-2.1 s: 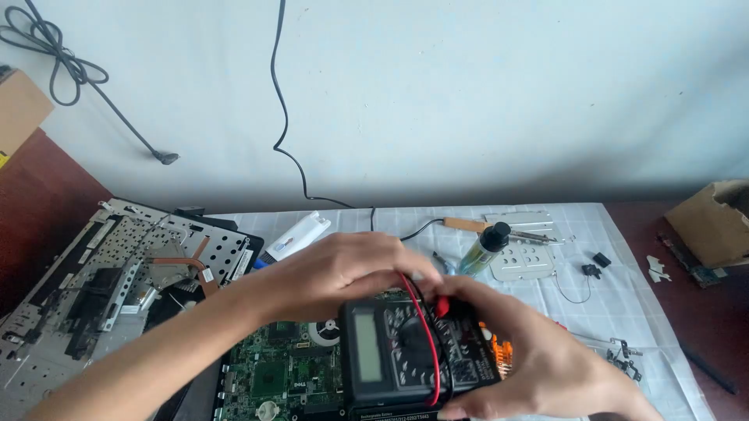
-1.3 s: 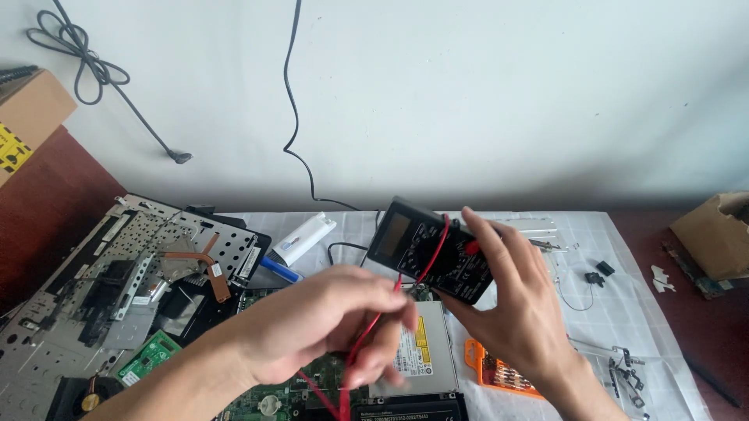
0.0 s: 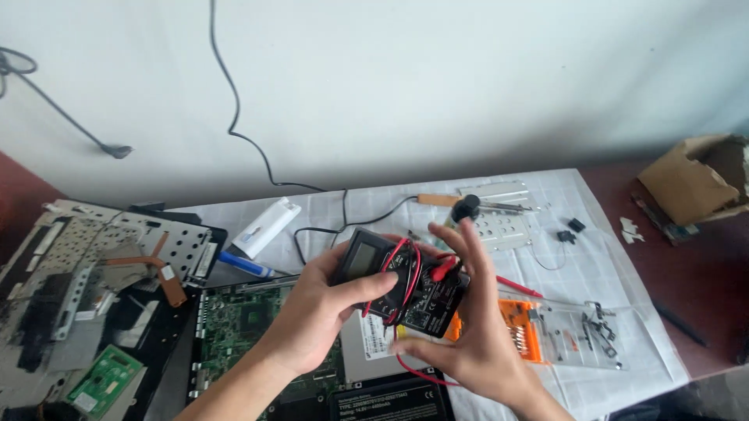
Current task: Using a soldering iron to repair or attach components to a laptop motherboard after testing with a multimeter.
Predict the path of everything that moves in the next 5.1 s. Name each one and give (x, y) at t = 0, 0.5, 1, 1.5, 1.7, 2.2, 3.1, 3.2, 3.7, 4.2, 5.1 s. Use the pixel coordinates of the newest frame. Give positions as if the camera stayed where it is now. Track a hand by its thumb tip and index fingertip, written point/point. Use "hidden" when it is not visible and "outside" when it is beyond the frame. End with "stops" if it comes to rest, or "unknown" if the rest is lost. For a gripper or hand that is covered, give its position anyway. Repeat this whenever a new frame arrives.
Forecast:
black multimeter wrapped with leads: (401, 282) (491, 295) (560, 268) (561, 272) stops
wooden-handled soldering iron: (454, 201) (454, 201) (454, 201) (454, 201) (472, 202) (471, 192) (234, 294) (180, 334) (162, 334) (158, 363) (201, 292)
small amber rosin piece: hidden hidden hidden hidden hidden hidden hidden hidden hidden (406, 305) (382, 266)
left hand: (393, 281)/(397, 248) (451, 309)/(444, 256) (365, 272)/(370, 258) (424, 218)/(432, 206) (436, 215)/(438, 193) (444, 196)/(436, 193) (179, 295)/(168, 283) (156, 280)/(133, 292) (152, 282)/(143, 254) (96, 343)/(143, 317) (174, 268)/(182, 258)
right hand: (397, 348)/(466, 221) (509, 304)/(477, 275) (564, 262)/(573, 240) (566, 266)/(593, 239) (536, 261)/(537, 226) (570, 269)/(565, 257) (493, 323)/(494, 313) (494, 324)/(498, 312) (508, 315)/(510, 309) (414, 313)/(409, 302) (390, 269)/(383, 258)

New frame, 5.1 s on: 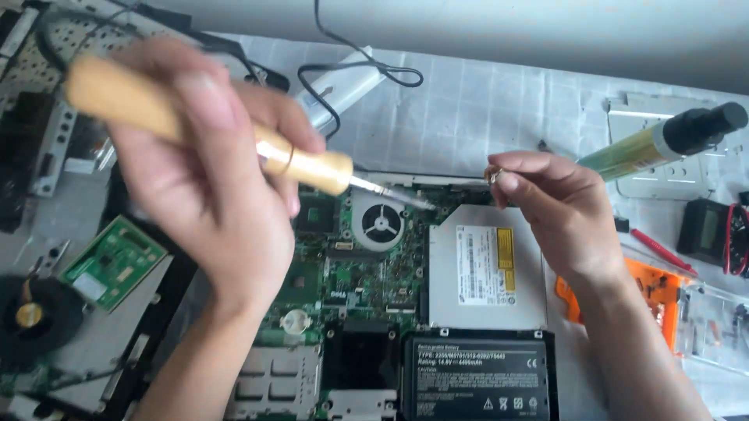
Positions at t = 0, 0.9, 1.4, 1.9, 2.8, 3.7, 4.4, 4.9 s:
wooden-handled soldering iron: (307, 167) (319, 177) (329, 189) (318, 201) (283, 230) (287, 230) (297, 236) (304, 237)
small amber rosin piece: (494, 175) (444, 218) (416, 253) (414, 260) (373, 274) (368, 272) (366, 278) (377, 271)
left hand: (204, 90)/(220, 75) (233, 113)/(237, 125) (270, 128)/(267, 136) (272, 143)/(274, 154) (247, 131)/(252, 145) (250, 138)/(253, 155) (252, 151)/(257, 168) (262, 144)/(266, 162)
right hand: (505, 182)/(498, 164) (461, 230)/(456, 204) (431, 258)/(423, 249) (431, 266)/(422, 255) (390, 276)/(378, 267) (387, 273)/(375, 270) (380, 278)/(367, 275) (393, 274)/(387, 268)

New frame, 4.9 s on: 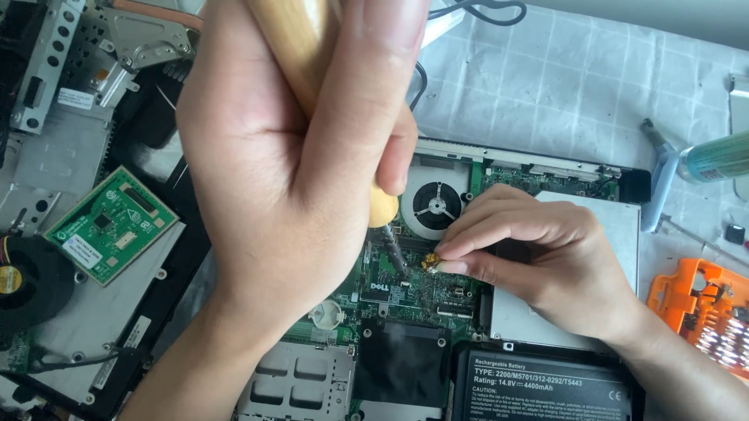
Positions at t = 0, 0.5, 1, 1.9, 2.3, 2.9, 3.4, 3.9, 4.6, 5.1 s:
wooden-handled soldering iron: (379, 203) (375, 204) (359, 194) (327, 170) (318, 173) (336, 183) (355, 175) (362, 173) (370, 186) (374, 178)
small amber rosin piece: (431, 262) (424, 252) (420, 247) (409, 269) (414, 263) (444, 246) (454, 252) (445, 253) (441, 261) (435, 256)
left hand: (322, 46)/(318, 89) (324, 33)/(317, 89) (297, 32)/(296, 87) (257, 52)/(266, 100) (257, 39)/(261, 93) (279, 30)/(279, 90) (273, 19)/(275, 82) (316, 11)/(308, 78) outside/(335, 34) outside/(337, 37)
right hand: (450, 267)/(444, 259) (440, 258)/(433, 242) (439, 254)/(421, 231) (421, 283)/(417, 268) (433, 275)/(428, 254) (466, 246)/(453, 234) (477, 260)/(470, 244) (467, 259)/(459, 246) (458, 269)/(451, 260) (448, 267)/(444, 262)

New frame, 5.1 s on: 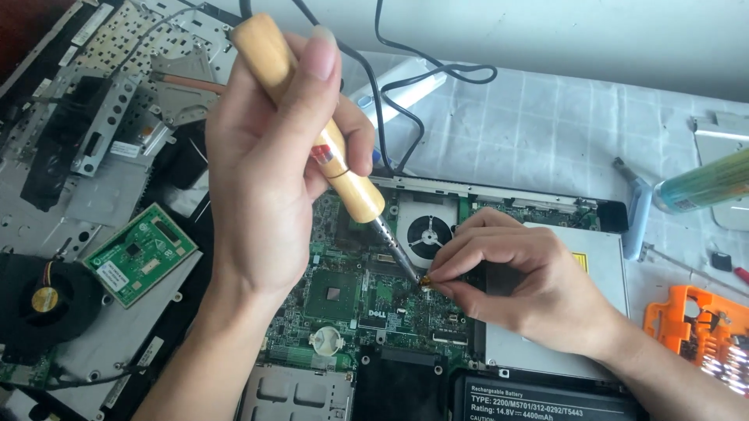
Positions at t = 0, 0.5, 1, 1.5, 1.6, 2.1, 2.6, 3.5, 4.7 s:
wooden-handled soldering iron: (357, 194) (361, 197) (364, 196) (367, 201) (365, 207) (358, 211) (398, 219) (404, 212) (411, 214)
small amber rosin piece: (426, 281) (420, 284) (421, 281) (422, 285) (426, 295) (463, 283) (460, 282) (455, 280) (471, 262)
left hand: (329, 60)/(327, 89) (343, 70)/(342, 98) (345, 66)/(340, 97) (348, 64)/(348, 105) (351, 75)/(355, 101) (328, 61)/(334, 106) (373, 96)/(376, 114) (373, 89)/(377, 108) (397, 101)/(393, 118)
right hand: (439, 291)/(435, 286) (434, 294)/(425, 282) (435, 291)/(427, 281) (435, 292)/(429, 284) (442, 306)/(433, 293) (484, 294)/(480, 284) (476, 295)/(473, 282) (468, 290)/(461, 280) (486, 270)/(480, 264)

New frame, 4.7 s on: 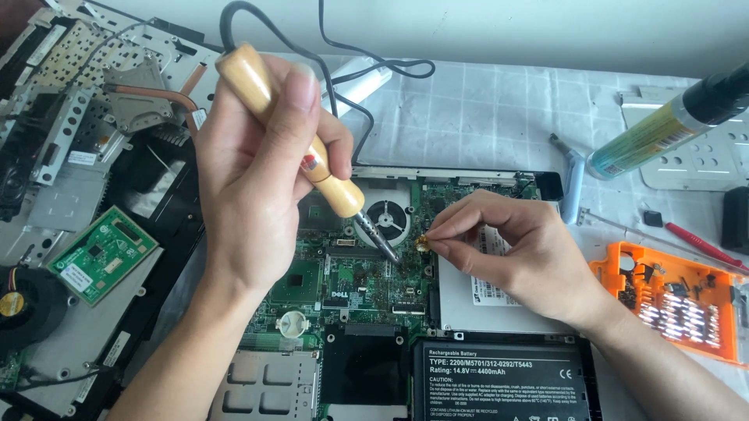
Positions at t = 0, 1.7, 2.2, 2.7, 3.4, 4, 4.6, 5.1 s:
wooden-handled soldering iron: (338, 193) hidden (284, 199) (299, 209) (355, 192) (313, 186) (322, 173) (316, 165)
small amber rosin piece: (423, 242) (660, 274) (674, 295) hidden hidden hidden hidden hidden
right hand: (437, 248)/(431, 244) (685, 282)/(669, 274) (696, 292)/(683, 283) (621, 255)/(616, 242) (494, 193)/(485, 183) (518, 120)/(489, 144) (511, 188)/(496, 245) (507, 190)/(508, 249)

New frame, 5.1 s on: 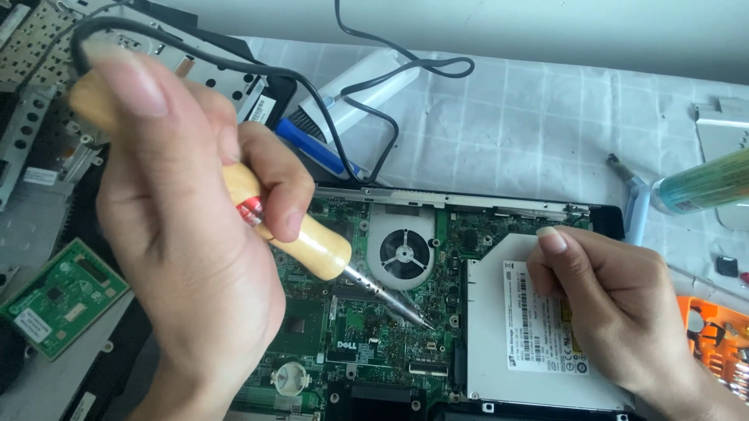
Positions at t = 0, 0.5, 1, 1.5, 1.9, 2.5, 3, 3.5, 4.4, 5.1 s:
wooden-handled soldering iron: (314, 244) (313, 250) (318, 251) (322, 230) (318, 228) (323, 227) (326, 237) stops
left hand: (133, 94)/(225, 171) (121, 87)/(231, 166) (131, 106)/(217, 170) (203, 85)/(243, 178) (203, 80)/(241, 161) (207, 83)/(251, 158) (239, 76)/(273, 166) (256, 77)/(278, 162) (251, 72)/(268, 159) (238, 74)/(265, 156)
right hand: (552, 230)/(547, 299) (541, 232)/(543, 296) (541, 245)/(542, 303) (537, 242)/(540, 298) stops

